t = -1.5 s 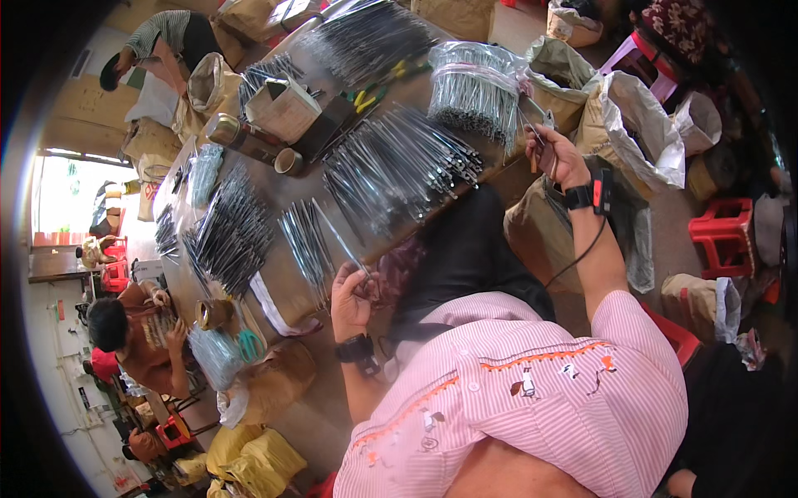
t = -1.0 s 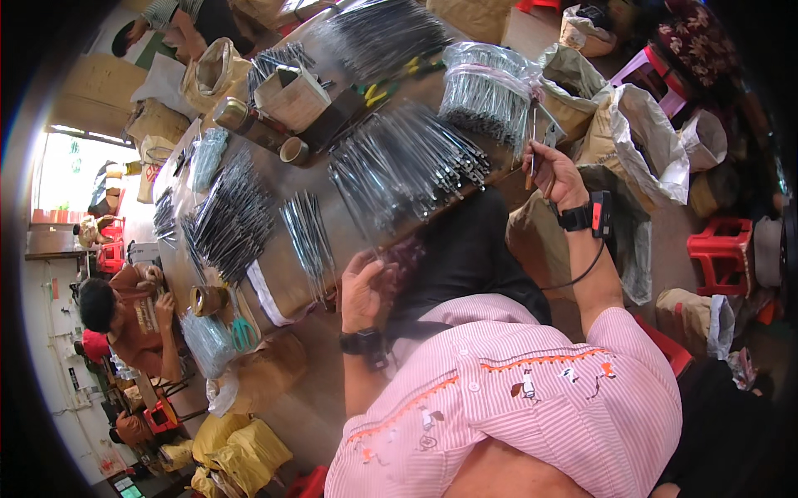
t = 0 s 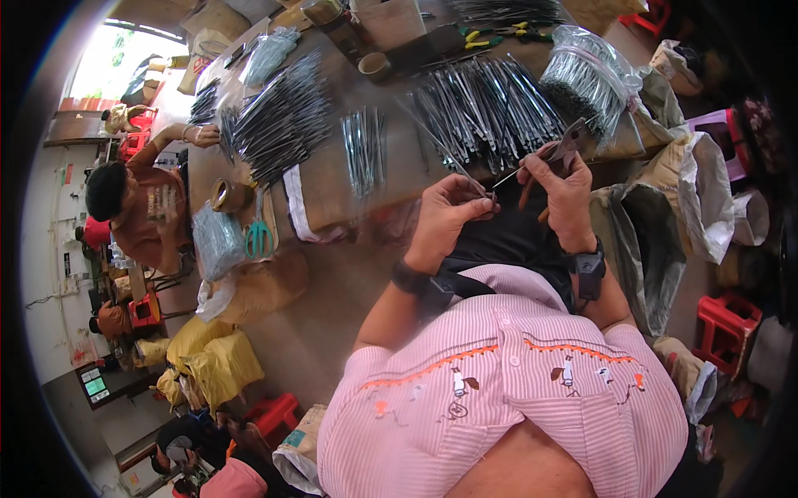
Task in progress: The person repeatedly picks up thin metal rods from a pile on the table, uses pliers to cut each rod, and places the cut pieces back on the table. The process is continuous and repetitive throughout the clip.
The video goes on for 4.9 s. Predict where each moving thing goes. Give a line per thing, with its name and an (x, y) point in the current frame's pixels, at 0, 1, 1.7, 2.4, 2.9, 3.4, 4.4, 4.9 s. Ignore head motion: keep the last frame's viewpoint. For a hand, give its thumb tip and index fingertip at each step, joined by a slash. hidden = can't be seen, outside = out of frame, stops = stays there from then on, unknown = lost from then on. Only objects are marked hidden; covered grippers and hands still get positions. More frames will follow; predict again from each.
brown-handled pliers: (557, 159) (531, 158) (551, 182) (535, 199) (532, 198) (493, 190) (526, 179) (566, 177)
hinged metal rib: (449, 154) (478, 182) (496, 208) (536, 237) (517, 211) (461, 179) hidden hidden
thin metal wire: (530, 163) (501, 190) (503, 169) (517, 168) (513, 170) (474, 161) hidden hidden
left hand: (490, 201)/(484, 192) (490, 225)/(494, 208) (490, 198)/(491, 188) (491, 198)/(497, 181) (498, 203)/(491, 183) (450, 219)/(437, 187) (389, 166)/(375, 161) (426, 159)/(424, 154)
right hand: (531, 159)/(535, 154) (510, 170)/(508, 161) (555, 168)/(534, 174) (546, 224)/(529, 181) (543, 217)/(533, 201) (506, 212)/(497, 198) (531, 207)/(511, 189) (560, 193)/(554, 178)

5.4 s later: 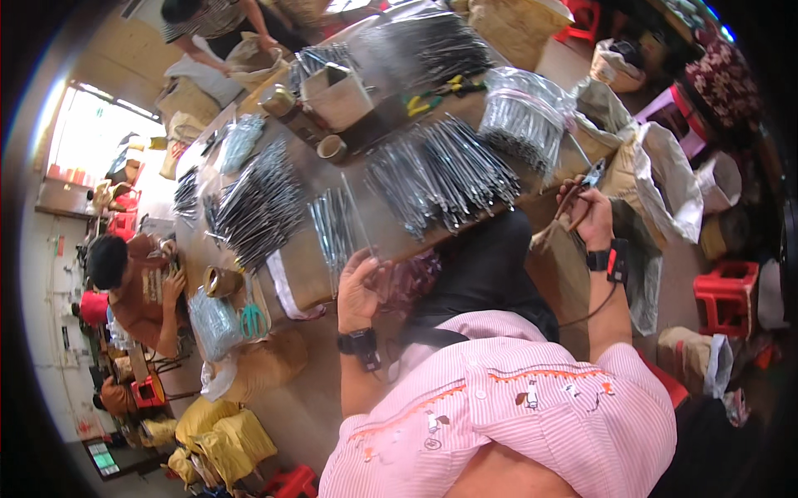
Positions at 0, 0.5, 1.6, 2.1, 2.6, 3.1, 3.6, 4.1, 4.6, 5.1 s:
brown-handled pliers: (583, 187) (575, 152) (565, 174) (503, 212) (492, 229) (498, 214) (489, 217) (497, 212) stops
hinged metal rib: (357, 217) (380, 217) (398, 238) (436, 235) (405, 243) (426, 246) (431, 251) (420, 258) (419, 250) (421, 248)
thin metal wire: hidden hidden (559, 156) (479, 232) (489, 225) (470, 241) (461, 265) (474, 247) stops
left hand: (374, 261)/(372, 248) (385, 258)/(383, 248) (404, 268)/(405, 258) (457, 271)/(452, 259) (455, 268)/(450, 261) (459, 281)/(457, 265) (444, 249)/(458, 256) (467, 260)/(462, 255) (469, 259)/(473, 244) (470, 261)/(475, 244)
right hand: (583, 188)/(577, 178) (560, 157)/(569, 155) (564, 158)/(556, 158) (480, 228)/(483, 222) (465, 250)/(466, 243) (478, 223)/(474, 217) (469, 232)/(464, 225) (480, 219)/(476, 216) stops

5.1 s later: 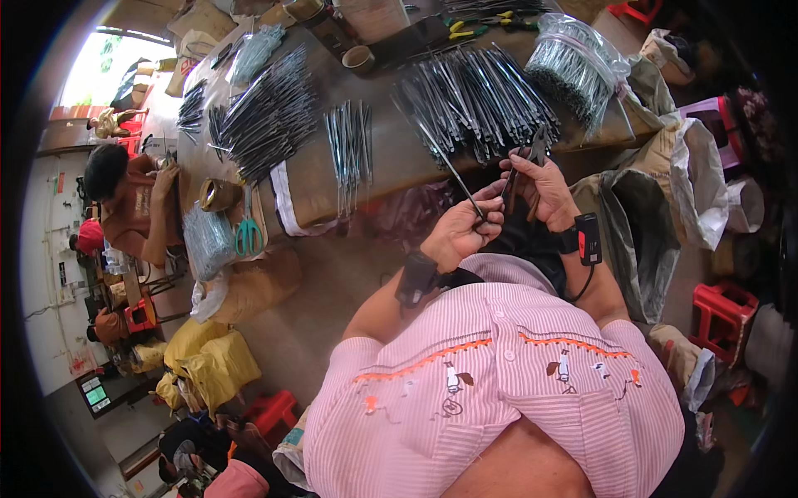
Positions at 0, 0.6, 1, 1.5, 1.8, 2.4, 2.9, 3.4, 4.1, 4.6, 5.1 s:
brown-handled pliers: (534, 159) (554, 186) (530, 196) (533, 195) (530, 194) (529, 186) (518, 178) (524, 176) (616, 161) (617, 128) (620, 126)
hinged metal rib: (450, 171) (500, 216) (531, 232) (535, 234) (538, 226) (502, 167) (357, 118) hidden hidden hidden hidden
thin metal wire: (506, 182) (506, 171) (505, 169) (504, 169) (505, 168) (510, 158) hidden hidden hidden hidden hidden
hinged metal rib: hidden hidden hidden hidden hidden hidden hidden hidden (395, 117) (409, 125) (397, 129)
left hand: (496, 198)/(503, 181) (495, 197)/(499, 183) (488, 193)/(492, 178) (486, 190)/(492, 175) (490, 190)/(494, 175) (482, 196)/(476, 178) (361, 165)/(362, 169) (377, 150)/(366, 149) (402, 154)/(400, 152) (416, 154)/(413, 148) (403, 172)/(397, 163)
right hand: (516, 157)/(513, 152) (559, 203)/(534, 194) (537, 230)/(520, 191) (542, 219)/(525, 172) (543, 217)/(526, 182) (538, 206)/(531, 191) (527, 209)/(509, 188) (532, 210)/(511, 179) (615, 163)/(608, 153) (597, 126)/(602, 126) (621, 117)/(615, 116)

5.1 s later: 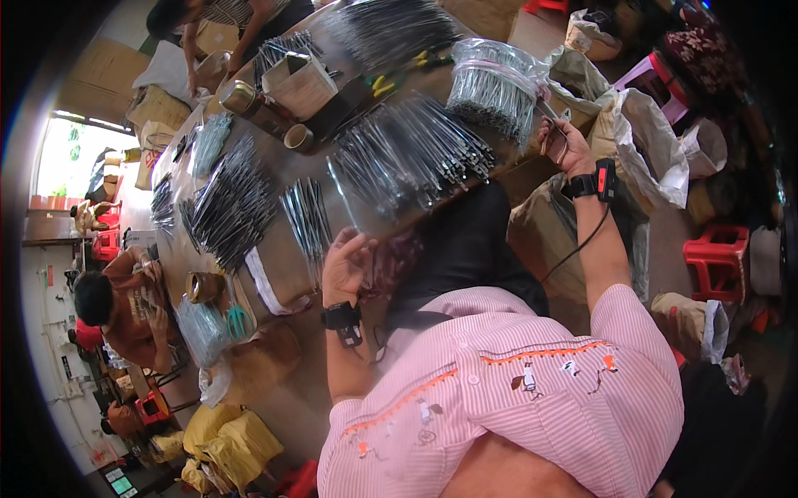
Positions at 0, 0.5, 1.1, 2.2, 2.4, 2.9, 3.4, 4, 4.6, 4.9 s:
brown-handled pliers: (552, 128) (557, 149) (473, 172) (451, 178) (445, 179) (463, 191) (460, 212) (459, 217) (420, 216) (429, 215)
hinged metal rib: (344, 199) (364, 217) (399, 208) (404, 212) (396, 198) (421, 209) (468, 225) (468, 220) (393, 197) (295, 202)
thin metal wire: hidden (540, 132) (448, 198) (431, 220) (423, 227) (424, 191) (431, 198) (431, 205) (394, 191) hidden
left hand: (359, 238)/(352, 230) (373, 242)/(368, 236) (427, 241)/(420, 233) (427, 251)/(427, 233) (419, 236)/(422, 230) (419, 222)/(418, 218) (420, 224)/(422, 212) (421, 228)/(424, 218) (379, 241)/(371, 229) (307, 238)/(303, 240)
right hand: (551, 120)/(545, 120) (541, 142)/(540, 145) (451, 191)/(453, 178) (435, 197)/(432, 188) (428, 197)/(427, 191) (453, 179)/(441, 189) (473, 246)/(447, 216) (472, 235)/(466, 222) (434, 239)/(425, 226) (443, 240)/(423, 224)

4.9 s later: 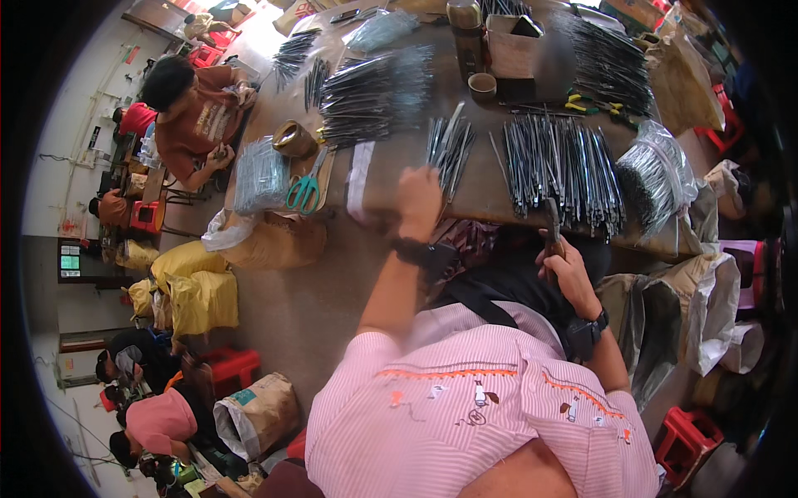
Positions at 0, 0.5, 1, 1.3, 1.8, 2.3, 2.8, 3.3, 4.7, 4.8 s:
brown-handled pliers: (552, 232) (564, 247) (593, 264) (584, 257) (582, 257) (583, 263) (634, 271) (640, 257) (613, 243) (610, 242)
hinged metal rib: (497, 158) (497, 158) (497, 158) (497, 158) (497, 158) (503, 177) (509, 167) (540, 192) (563, 226) (556, 223)
left hand: (436, 170)/(428, 169) (481, 178)/(467, 172) (493, 176)/(475, 168) (494, 173)/(478, 163) (500, 170)/(487, 150) (499, 188)/(493, 178) (496, 190)/(498, 183) (507, 226)/(514, 213) (545, 262)/(546, 250) (541, 255)/(541, 244)
right hand: (550, 259)/(540, 234) (561, 273)/(549, 247) (586, 284)/(576, 261) (580, 280)/(570, 257) (578, 275)/(569, 257) (578, 279)/(570, 262) (631, 277)/(620, 272) (631, 245)/(628, 249) (603, 235)/(601, 233) (599, 232)/(598, 231)

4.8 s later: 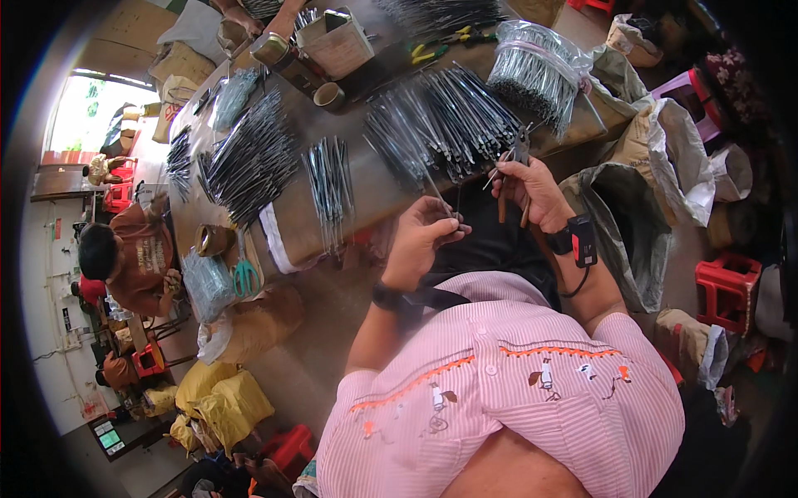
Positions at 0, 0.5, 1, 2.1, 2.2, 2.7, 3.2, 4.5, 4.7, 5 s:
brown-handled pliers: (519, 163) (492, 180) (483, 177) (490, 178) (494, 179) (514, 198) (500, 206) (488, 186) (515, 192) (542, 183)
hinged metal rib: (435, 187) (391, 171) (382, 176) (453, 202) (467, 195) (507, 222) (506, 220) (311, 187) hidden hidden
thin metal wire: (505, 159) (476, 186) (463, 177) (481, 173) (489, 171) (490, 171) (488, 169) hidden hidden hidden
left hand: (453, 219)/(447, 209) (446, 220)/(437, 211) (442, 216)/(438, 208) (451, 206)/(453, 209) (458, 209)/(455, 208) (465, 210)/(469, 197) (460, 209)/(464, 196) (328, 201)/(329, 208) (323, 205)/(321, 213) (313, 207)/(314, 215)
right hand: (501, 161)/(500, 161) (469, 189)/(471, 182) (459, 186)/(460, 176) (467, 193)/(468, 187) (473, 192)/(472, 189) (519, 239)/(499, 219) (519, 229)/(495, 193) (496, 221)/(476, 196) (521, 217)/(506, 203) (541, 203)/(530, 190)

